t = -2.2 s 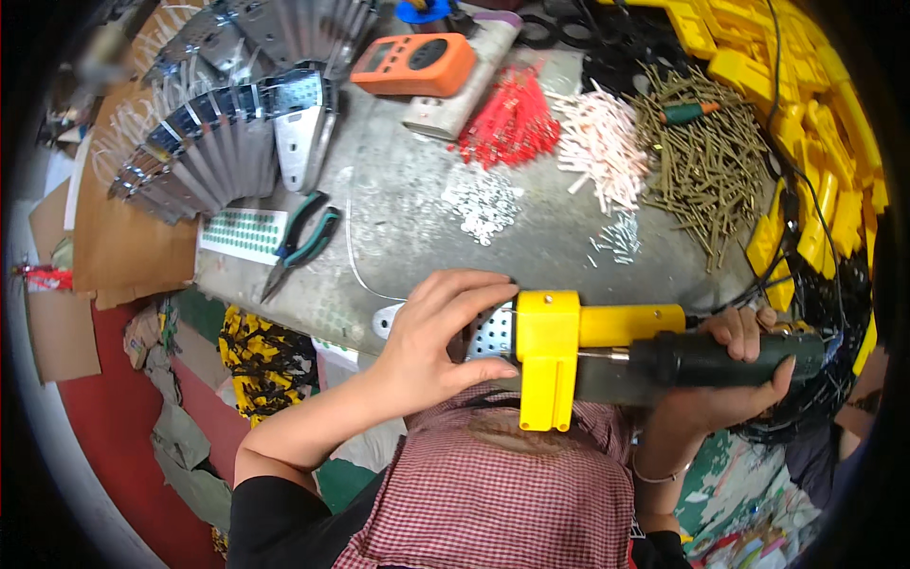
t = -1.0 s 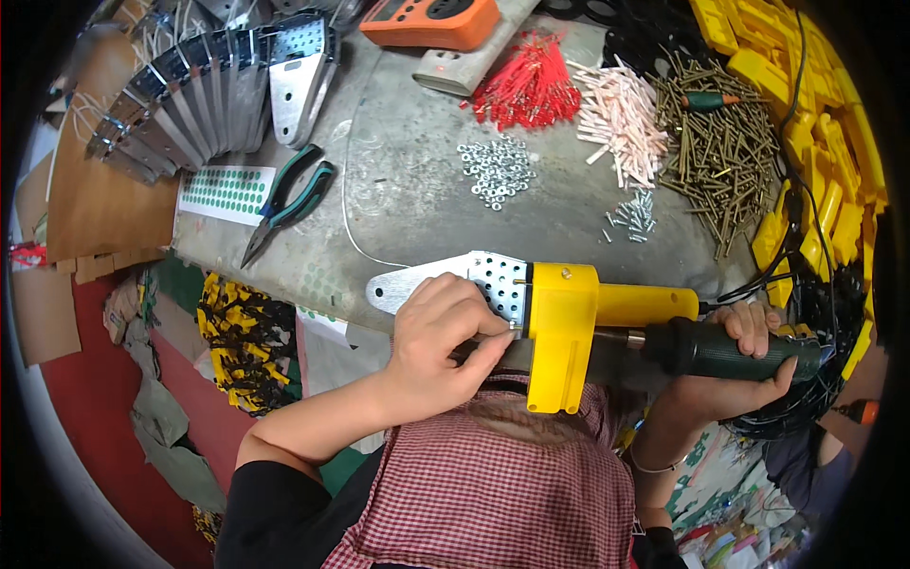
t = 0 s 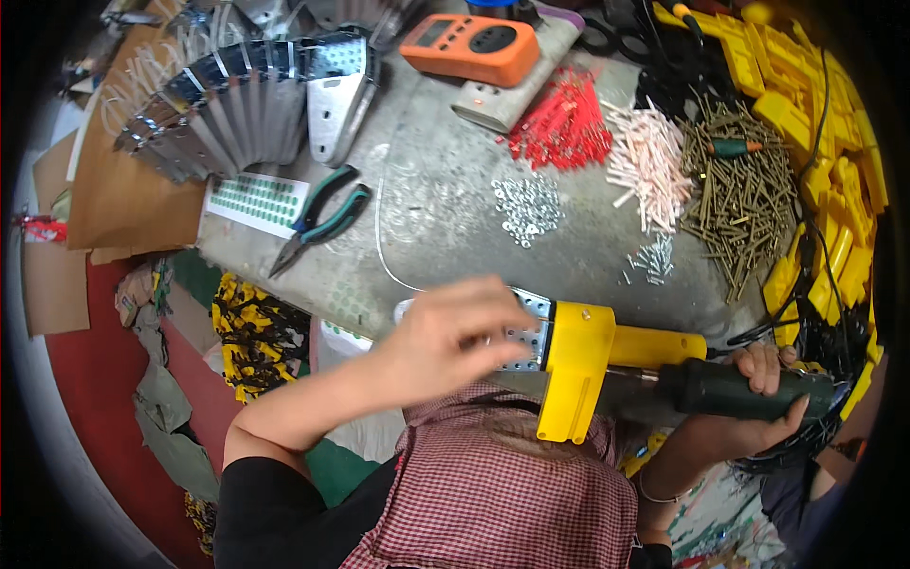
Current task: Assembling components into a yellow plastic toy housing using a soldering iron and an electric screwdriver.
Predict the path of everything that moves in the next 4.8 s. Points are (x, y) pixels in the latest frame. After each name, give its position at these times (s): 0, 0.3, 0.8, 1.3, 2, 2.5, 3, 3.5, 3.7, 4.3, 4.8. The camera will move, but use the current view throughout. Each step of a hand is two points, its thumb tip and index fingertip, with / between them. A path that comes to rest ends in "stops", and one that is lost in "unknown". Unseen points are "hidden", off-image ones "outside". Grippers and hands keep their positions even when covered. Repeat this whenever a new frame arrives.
assembled yellow heating tool with metal plate and cord: (576, 346) (576, 346) (576, 344) (578, 341) (577, 342) (574, 344) (497, 390) (397, 240) (400, 216) stops
dark green electric screwdriver: (735, 391) (758, 382) (743, 353) (743, 349) (741, 356) (817, 391) (822, 373) stops
small sheet of green stickers: (346, 339) (346, 339) (346, 339) (346, 339) (346, 339) (346, 339) (346, 339) (346, 339) (346, 339) (346, 339) (362, 359)
left hand: (514, 337)/(516, 322) (486, 203)/(488, 194) (520, 324)/(512, 321) (527, 328)/(528, 322) (529, 334)/(538, 321) (487, 358)/(501, 288) (419, 400)/(424, 331) (355, 271)/(333, 250) (364, 264)/(342, 235) (329, 318)/(315, 305) (386, 368)/(383, 349)
right hand: (802, 399)/(792, 355) (822, 398)/(818, 352) (811, 366)/(797, 327) (812, 346)/(791, 318) (817, 341)/(793, 317) (837, 394)/(839, 368) (814, 297)/(784, 255) (556, 30)/(569, 23) (522, 2)/outside (519, 16)/(528, 4) (382, 348)/(371, 333)

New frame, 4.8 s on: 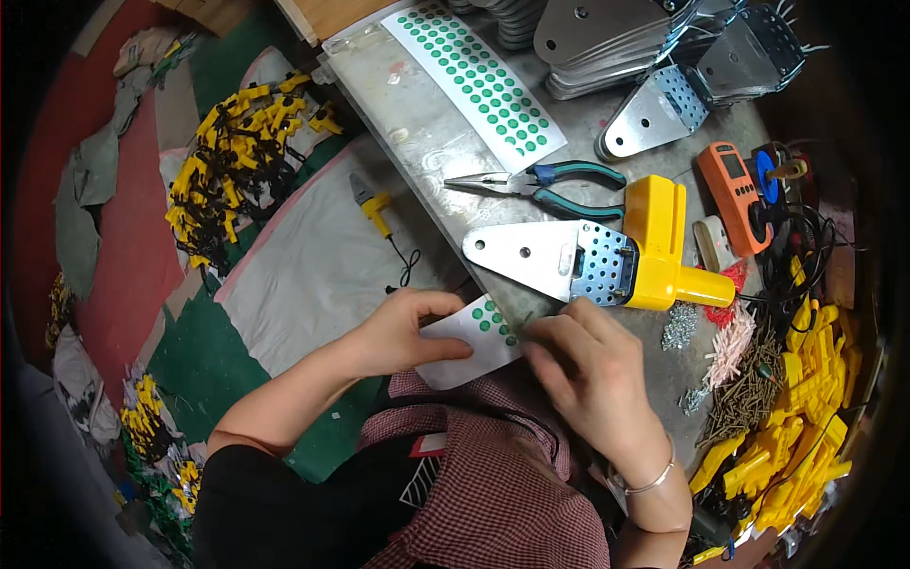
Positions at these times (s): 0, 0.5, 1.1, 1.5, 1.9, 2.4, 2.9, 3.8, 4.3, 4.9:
assembled yellow heating tool with metal plate and cord: (647, 273) (647, 273) (612, 263) (601, 255) (616, 265) (350, 250) (334, 236) (334, 236) hidden hidden
small sheet of green stickers: (472, 339) (479, 325) (490, 332) stops
perforated metal heating plate with white wires: (654, 114) (654, 114) (654, 114) (654, 114) (654, 114) (654, 114) (652, 111) (630, 395) (601, 375) (612, 394)
left hand: (466, 351)/(472, 329) (473, 345)/(481, 322) (523, 322)/(556, 223) (546, 322)/(584, 211) (704, 319)/(750, 263) (305, 261)/(300, 237) (344, 286)/(350, 266) (602, 450)/(646, 419) (596, 418)/(662, 376) (613, 445)/(677, 389)
right hand: (534, 355)/(542, 338) (504, 346)/(517, 335) (674, 232)/(669, 230) (807, 182)/(812, 172) unknown

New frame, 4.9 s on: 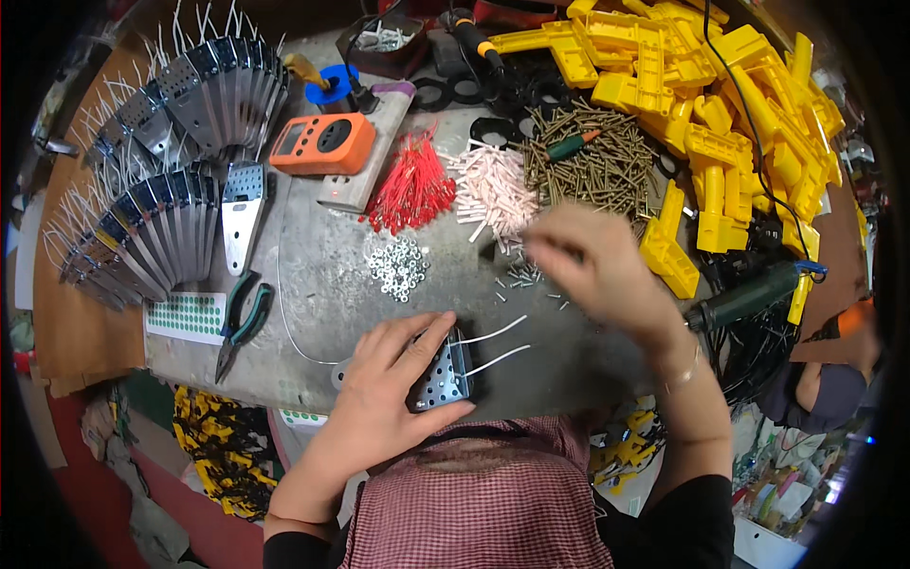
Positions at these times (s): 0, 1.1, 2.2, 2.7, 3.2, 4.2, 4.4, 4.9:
perforated metal heating plate with white wires: (422, 373) (415, 360) (442, 370) stops
yellow plastic housing half: (665, 249) (673, 252) (395, 296) (431, 285) (460, 278) (444, 291) (433, 288) (459, 306)
long brass screws: hidden hidden (641, 275) (673, 201) (549, 297) (511, 324) (553, 288) (521, 307)
black gasket ring: (509, 248) (483, 334) (491, 357) (491, 357) hidden hidden hidden hidden
left hand: (463, 408)/(449, 315) (493, 402)/(485, 318) (414, 379)/(385, 281) (437, 362)/(408, 285) (473, 352)/(457, 284) (460, 358)/(436, 301) (455, 348)/(428, 295) (470, 343)/(445, 289)
right hand: (535, 251)/(532, 236) (682, 292)/(692, 274) (635, 278)/(643, 266) (649, 203)/(659, 173) (558, 293)/(554, 266) (509, 310)/(508, 289) (535, 286)/(557, 240) (494, 312)/(549, 278)

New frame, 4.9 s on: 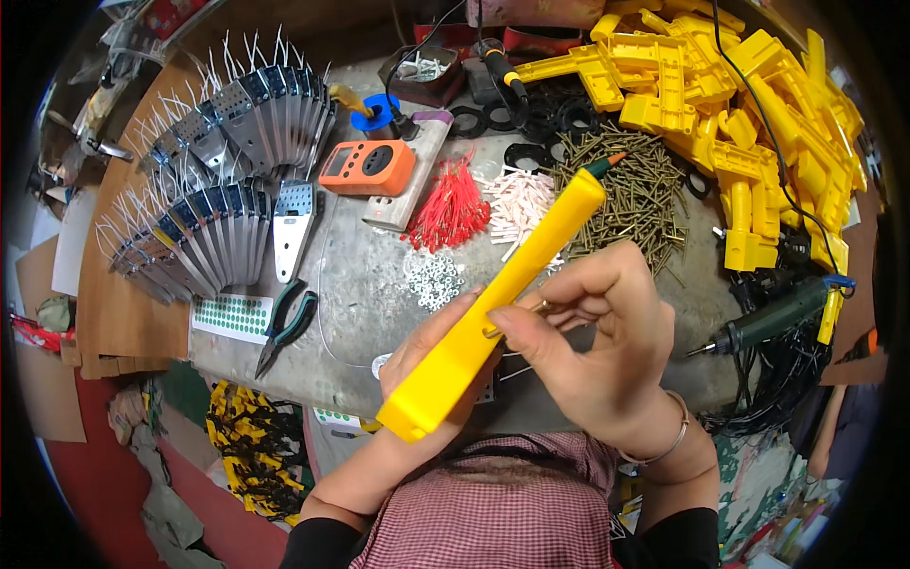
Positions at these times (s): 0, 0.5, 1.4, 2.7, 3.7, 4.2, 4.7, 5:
dark green electric screwdriver: (775, 316) (775, 316) (775, 316) (665, 331) (665, 331) (673, 328) stops
perforated metal heating plate with white wires: (462, 379) (462, 379) (422, 377) (418, 376) (436, 381) stops
yellow plastic housing half: (481, 320) (517, 330) (534, 360) (524, 357) (514, 361) stops
left hand: (490, 355)/(469, 304) (494, 422)/(486, 316) (505, 418)/(557, 376) (508, 408)/(540, 338) (376, 330)/(390, 269) (396, 327)/(394, 321) (467, 377)/(460, 372) (467, 376)/(460, 373)
right hand: (496, 320)/(544, 290) (594, 372)/(561, 314) (675, 343)/(699, 304) (729, 290)/(693, 272) (725, 304)/(694, 278) (727, 303)/(699, 277) (727, 312)/(698, 290) (730, 311)/(697, 289)

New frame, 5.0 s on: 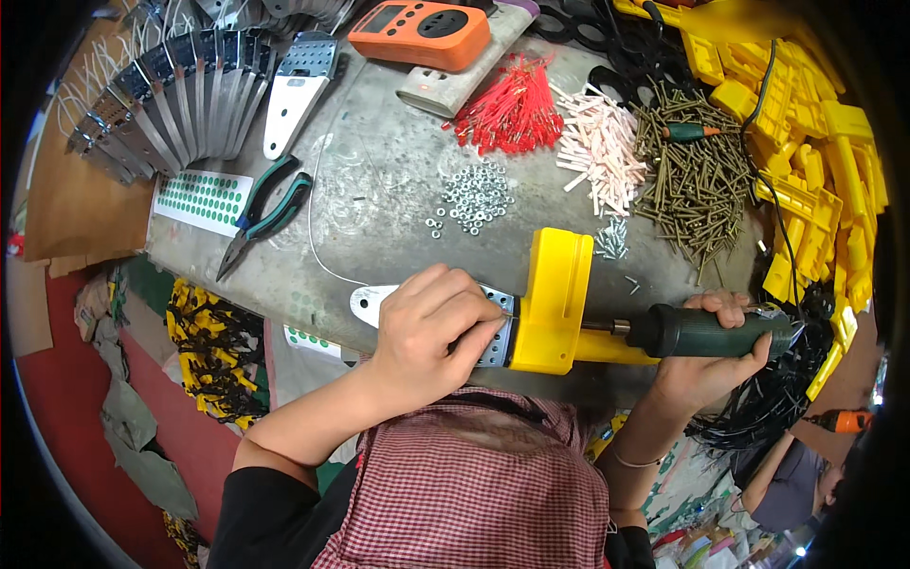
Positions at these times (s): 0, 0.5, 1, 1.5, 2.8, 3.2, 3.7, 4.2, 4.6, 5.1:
dark green electric screwdriver: (707, 333) (706, 335) (719, 364) (699, 378) (700, 380) (692, 383) (690, 399) (744, 375) (771, 343) (771, 343)
perforated metal heating plate with white wires: (455, 320) (456, 320) (458, 327) (456, 328) (454, 317) (456, 315) (449, 305) (445, 306) (454, 379) (435, 298)
yellow plastic housing half: (557, 320) (556, 318) (558, 320) (553, 318) (558, 316) (558, 315) (549, 316) (530, 311) (568, 397) (507, 327)
left hand: (493, 322)/(488, 318) (496, 325)/(502, 313) (512, 370)/(510, 280) (506, 370)/(513, 287) (482, 360)/(474, 357) (482, 359)/(480, 353) (479, 361)/(479, 354) (451, 371)/(446, 324) (455, 406)/(467, 331) (441, 343)/(457, 262)
right hand: (766, 337)/(746, 302) (767, 332)/(746, 299) (787, 374)/(775, 329) (764, 386)/(749, 351) (754, 390)/(745, 347) (752, 396)/(742, 360) (754, 409)/(739, 375) (778, 382)/(765, 348) (726, 428)/(754, 369) (695, 327)/(703, 329)

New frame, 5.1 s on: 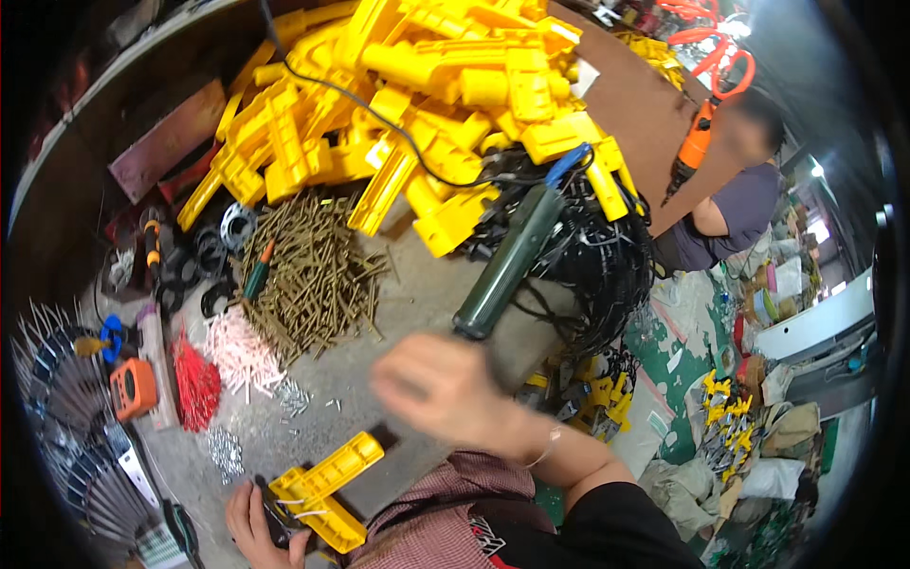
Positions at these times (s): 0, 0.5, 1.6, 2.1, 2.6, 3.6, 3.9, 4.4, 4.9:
perforated metal heating plate with white wires: (270, 515) (252, 499) (266, 517) (258, 508) (252, 514) (229, 522) stops
yellow plastic housing half: (321, 491) (304, 480) (320, 483) (305, 481) (297, 480) (276, 483) stops
yellow plastic housing half: (576, 145) (616, 119) (216, 199) (248, 144) (256, 169) stops
black power cord with plug: hidden hidden hidden hidden hidden (395, 362) (397, 364) (392, 351) (398, 344)
left hand: (309, 530)/(257, 489) (290, 520)/(245, 486) (315, 520)/(259, 484) (294, 519)/(249, 486) (281, 518)/(234, 487) (375, 519)/(361, 512) (349, 528)/(338, 518) (267, 401)/(261, 390) (260, 442)/(253, 432)
right hand: (381, 383)/(392, 374) (629, 164)/(649, 147) (265, 194)/(250, 152) (287, 160)/(287, 108) (599, 179)/(604, 170) (446, 280)/(480, 200) (391, 487)/(369, 480) (347, 421)/(348, 425) (317, 443)/(318, 438)

